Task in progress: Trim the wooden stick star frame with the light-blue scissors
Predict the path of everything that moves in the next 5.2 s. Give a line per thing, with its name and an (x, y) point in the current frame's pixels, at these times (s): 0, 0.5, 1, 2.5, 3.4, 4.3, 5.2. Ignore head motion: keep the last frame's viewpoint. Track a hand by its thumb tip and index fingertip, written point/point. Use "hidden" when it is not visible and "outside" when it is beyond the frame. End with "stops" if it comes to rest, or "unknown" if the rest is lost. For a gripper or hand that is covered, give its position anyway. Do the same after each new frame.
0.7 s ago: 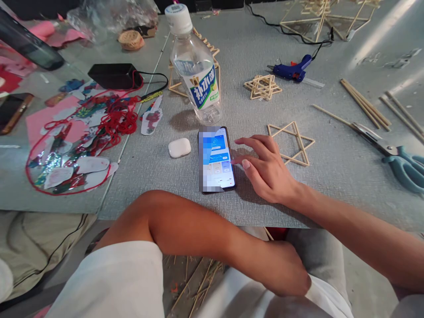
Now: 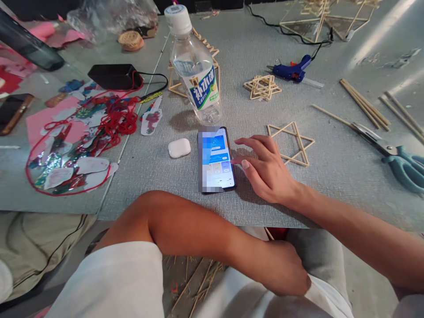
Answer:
left hand: (288, 280)/(283, 279) (289, 278)/(285, 280) (286, 280)/(283, 279) (285, 280)/(280, 282) (283, 279)/(280, 282) (308, 309)/(285, 294) (313, 312)/(295, 293)
right hand: (243, 163)/(230, 164) (242, 165)/(229, 165) (237, 167)/(225, 161) (237, 173)/(225, 172) (238, 168)/(228, 152) (236, 167)/(225, 158) (237, 169)/(225, 156)

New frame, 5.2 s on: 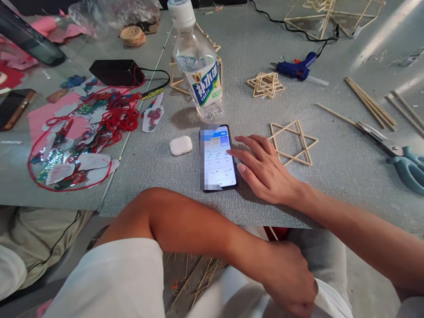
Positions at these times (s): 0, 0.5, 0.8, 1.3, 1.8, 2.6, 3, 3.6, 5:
left hand: (313, 311)/(295, 293) (303, 285)/(305, 293) (308, 303)/(294, 291) (306, 297)/(292, 285) (301, 296)/(291, 285) (301, 295)/(291, 282) (292, 281)/(288, 282) (298, 288)/(291, 283) (289, 283)/(284, 285)
right hand: (239, 168)/(227, 155) (253, 165)/(243, 183) (242, 169)/(226, 163) (231, 155)/(226, 142) (232, 164)/(218, 154) (234, 155)/(221, 151) (234, 154)/(223, 150) (234, 152)/(225, 146) (257, 137)/(228, 154)

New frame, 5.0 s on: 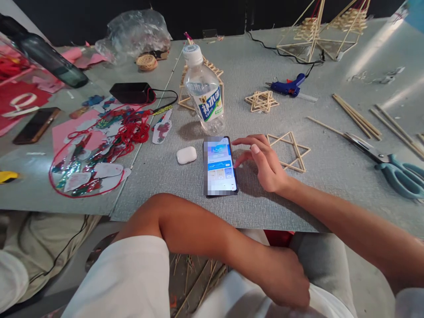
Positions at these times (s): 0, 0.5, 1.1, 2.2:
right hand: (254, 147)/(229, 162) (229, 157)/(223, 152) (229, 162)/(222, 153) (223, 167)/(219, 155)

